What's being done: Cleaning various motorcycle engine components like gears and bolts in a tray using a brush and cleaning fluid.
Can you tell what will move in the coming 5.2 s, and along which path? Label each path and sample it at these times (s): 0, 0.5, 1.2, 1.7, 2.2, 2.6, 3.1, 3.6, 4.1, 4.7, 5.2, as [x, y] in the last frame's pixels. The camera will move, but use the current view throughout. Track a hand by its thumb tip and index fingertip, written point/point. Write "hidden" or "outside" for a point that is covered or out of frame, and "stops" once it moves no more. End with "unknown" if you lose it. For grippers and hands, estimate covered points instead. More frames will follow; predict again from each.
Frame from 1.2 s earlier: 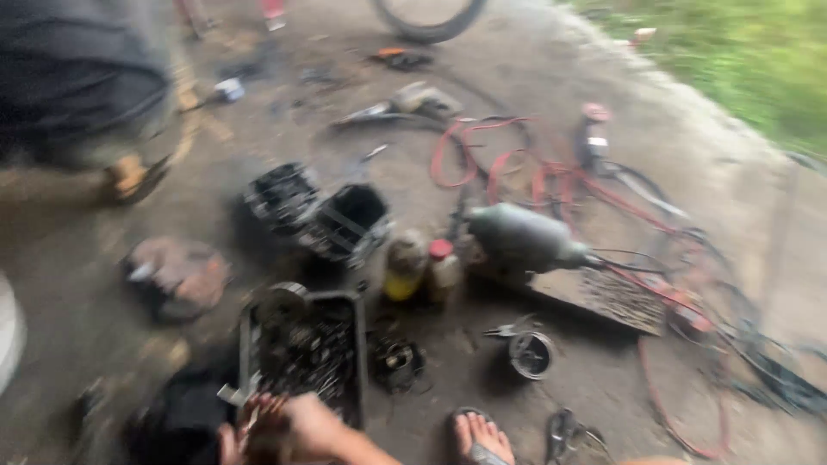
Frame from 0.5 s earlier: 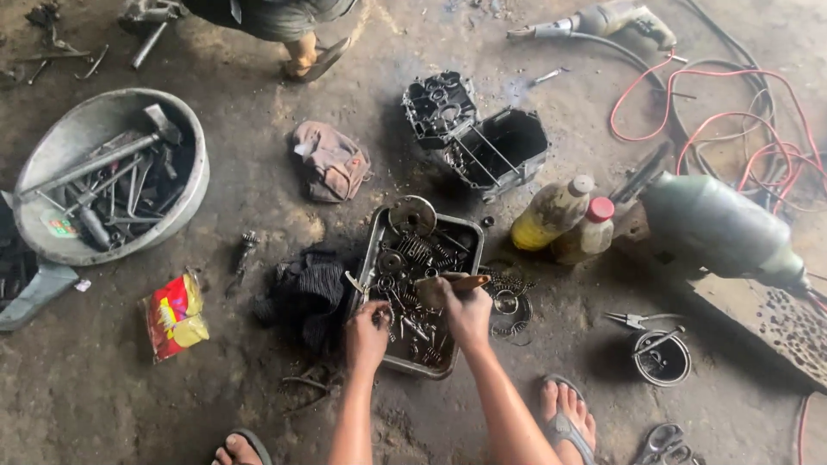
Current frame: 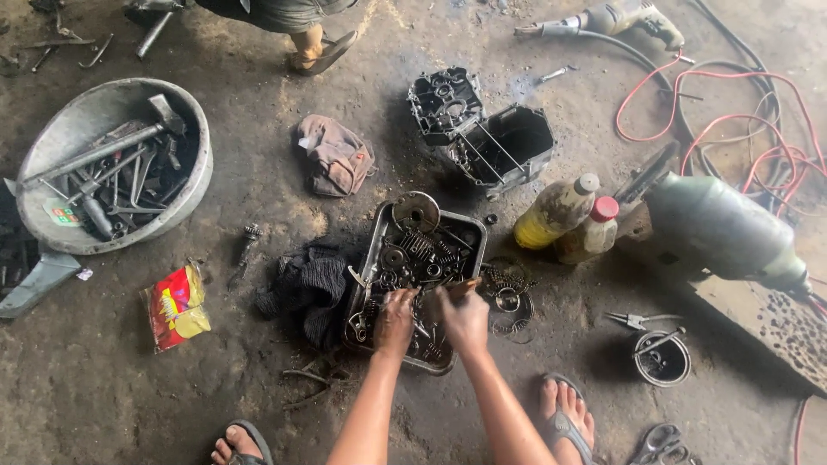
wooden-handled cleaning brush: [448, 293] [411, 323] [395, 308] [394, 304] [429, 295] [470, 283] [447, 296] [416, 318] [387, 319] [389, 319] [441, 290]
small toothed steel gear: hidden hidden hidden hidden hidden hidden [416, 335] [375, 318] [374, 323] [380, 333] [377, 308]
left hand: [404, 309]/[417, 293] [364, 296]/[371, 298] [352, 289]/[380, 275] [349, 290]/[382, 276] [378, 298]/[385, 286] [426, 334]/[427, 329] [420, 349]/[423, 332] [367, 308]/[371, 295] [356, 295]/[371, 293] [344, 302]/[371, 294] [368, 302]/[372, 287]
right hand: [440, 292]/[442, 301] [406, 328]/[407, 328] [387, 316]/[378, 312] [387, 315]/[382, 306] [421, 296]/[422, 291] [460, 279]/[465, 286] [435, 295]/[439, 302] [406, 318]/[409, 319] [378, 319]/[377, 327] [379, 324]/[381, 330] [427, 294]/[433, 301]

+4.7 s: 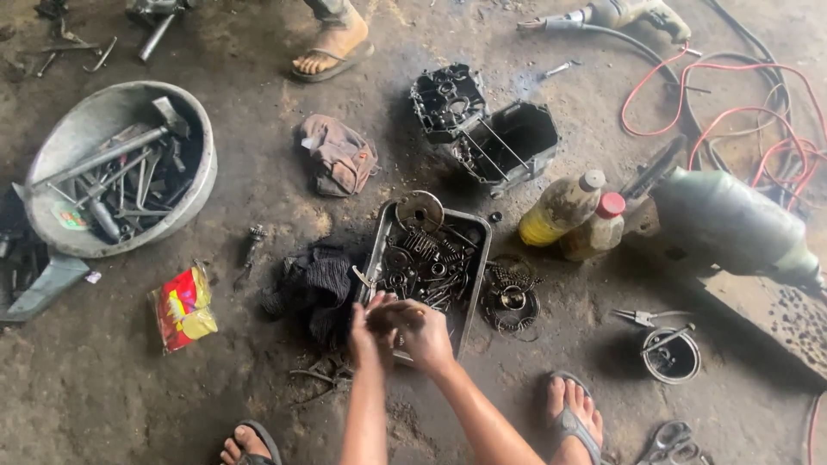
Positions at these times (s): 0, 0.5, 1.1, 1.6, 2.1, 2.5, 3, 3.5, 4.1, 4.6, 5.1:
wooden-handled cleaning brush: [394, 316] [446, 286] [416, 325] [424, 330] [451, 308] [428, 296] [419, 296] [409, 307] [418, 291] [408, 300] [397, 306]
small toothed steel gear: [386, 331] [382, 306] [387, 306] hidden hidden hidden hidden hidden hidden hidden hidden
shiny metal rocker arm: hidden hidden hidden [401, 276] [397, 278] [403, 310] [399, 305] [398, 294] [396, 299] [381, 310] [377, 316]
left hand: [349, 301]/[376, 292] [373, 300]/[376, 285] [374, 296]/[378, 287] [407, 279]/[406, 261] [393, 281]/[392, 270] [386, 281]/[402, 283] [390, 281]/[409, 278] [377, 283]/[400, 277] [378, 283]/[389, 269] [353, 287]/[372, 271] [349, 285]/[379, 278]
right hand: [384, 322]/[386, 328] [432, 290]/[438, 297] [405, 329]/[405, 325] [418, 323]/[416, 323] [442, 302]/[441, 303] [417, 291]/[424, 302] [406, 304]/[405, 299] [402, 313]/[396, 304] [414, 295]/[414, 283] [405, 304]/[403, 293] [385, 316]/[381, 310]

